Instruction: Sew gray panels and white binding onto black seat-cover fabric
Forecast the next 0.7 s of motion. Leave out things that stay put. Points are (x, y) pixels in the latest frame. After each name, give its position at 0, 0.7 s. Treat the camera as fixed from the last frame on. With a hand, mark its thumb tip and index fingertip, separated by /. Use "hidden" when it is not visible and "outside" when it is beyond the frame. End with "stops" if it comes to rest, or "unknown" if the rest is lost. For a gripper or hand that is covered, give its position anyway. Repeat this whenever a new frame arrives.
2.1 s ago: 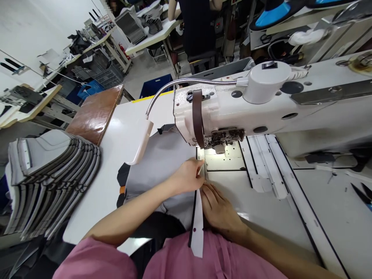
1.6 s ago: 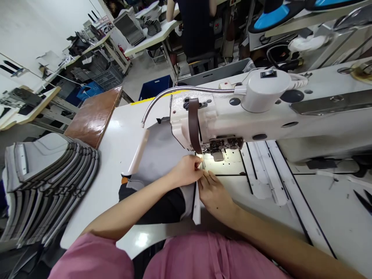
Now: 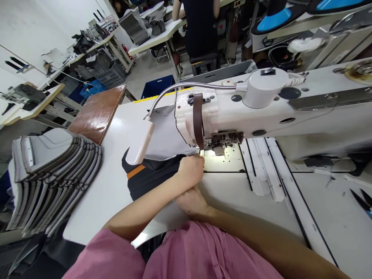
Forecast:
left hand: (197, 165)/(199, 164) (199, 156)/(197, 160)
right hand: (181, 193)/(175, 190) (195, 175)/(192, 169)

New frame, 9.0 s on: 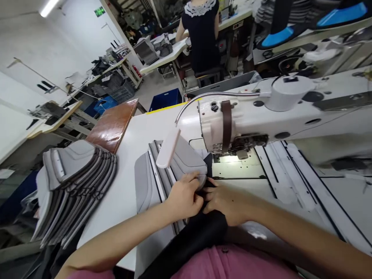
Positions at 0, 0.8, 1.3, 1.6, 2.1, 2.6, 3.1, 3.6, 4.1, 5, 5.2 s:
black seat-cover fabric with gray backing: (195, 234) (202, 230) (202, 227) (202, 231) (203, 228) (206, 220) (206, 216) (209, 224) (215, 212) (193, 229) (191, 222)
gray padded panel with white strips: (164, 174) (178, 164) (179, 165) (178, 167) (178, 165) (179, 163) (178, 160) (175, 171) (175, 169) (174, 168) (177, 164)
left hand: (195, 196)/(200, 194) (209, 182)/(219, 174) (212, 179)/(221, 173) (213, 179)/(223, 174) (212, 182)/(221, 174) (213, 172)/(218, 173) (196, 181)/(211, 166) (211, 174)/(217, 167) (210, 185)/(215, 168) (212, 183)/(221, 171) (213, 178)/(221, 168)
right hand: (217, 218)/(206, 219) (230, 224)/(222, 224) (231, 227)/(226, 223) (232, 224)/(227, 223) (233, 222)/(223, 221) (231, 206)/(219, 206) (240, 224)/(218, 206) (213, 201)/(202, 197) (224, 194)/(217, 179) (221, 213)/(217, 209) (219, 206)/(215, 200)

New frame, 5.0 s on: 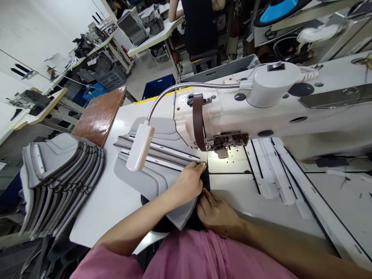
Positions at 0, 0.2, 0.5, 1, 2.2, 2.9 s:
black seat-cover fabric with gray backing: (174, 223) (173, 216) (174, 207) (162, 196) (178, 202) (168, 188)
gray padded panel with white strips: (158, 164) (161, 160) (162, 154) (162, 151) (162, 149) (155, 142)
left hand: (196, 179)/(206, 166) (198, 173)/(207, 163) (199, 167)/(207, 158) (203, 179)/(204, 158) (201, 166)/(207, 162) (199, 180)/(207, 166)
right hand: (204, 207)/(200, 203) (202, 200)/(199, 194) (200, 195)/(198, 188) (198, 205)/(194, 199) (196, 199)/(193, 192) (198, 206)/(193, 196)

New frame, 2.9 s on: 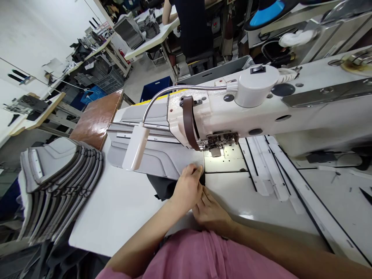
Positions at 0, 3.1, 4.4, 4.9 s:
black seat-cover fabric with gray backing: (166, 188) (123, 177) (151, 199) (158, 197)
white binding strip with black edge: hidden (225, 250) (189, 211) (201, 214)
left hand: (197, 180)/(204, 166) (158, 180)/(157, 182) (189, 158)/(191, 150) (201, 162)/(203, 153)
right hand: (196, 205)/(190, 196) (207, 226)/(204, 204) (191, 200)/(181, 186) (203, 205)/(191, 191)

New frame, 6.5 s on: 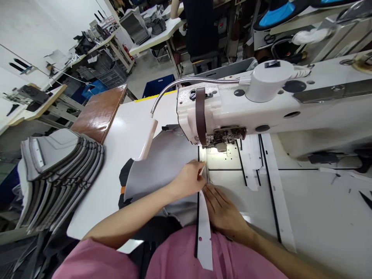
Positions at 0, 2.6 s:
black seat-cover fabric with gray backing: (158, 182) (158, 161)
left hand: (198, 179)/(201, 177) (199, 164)/(202, 161)
right hand: (210, 206)/(203, 196) (185, 191)/(179, 184)

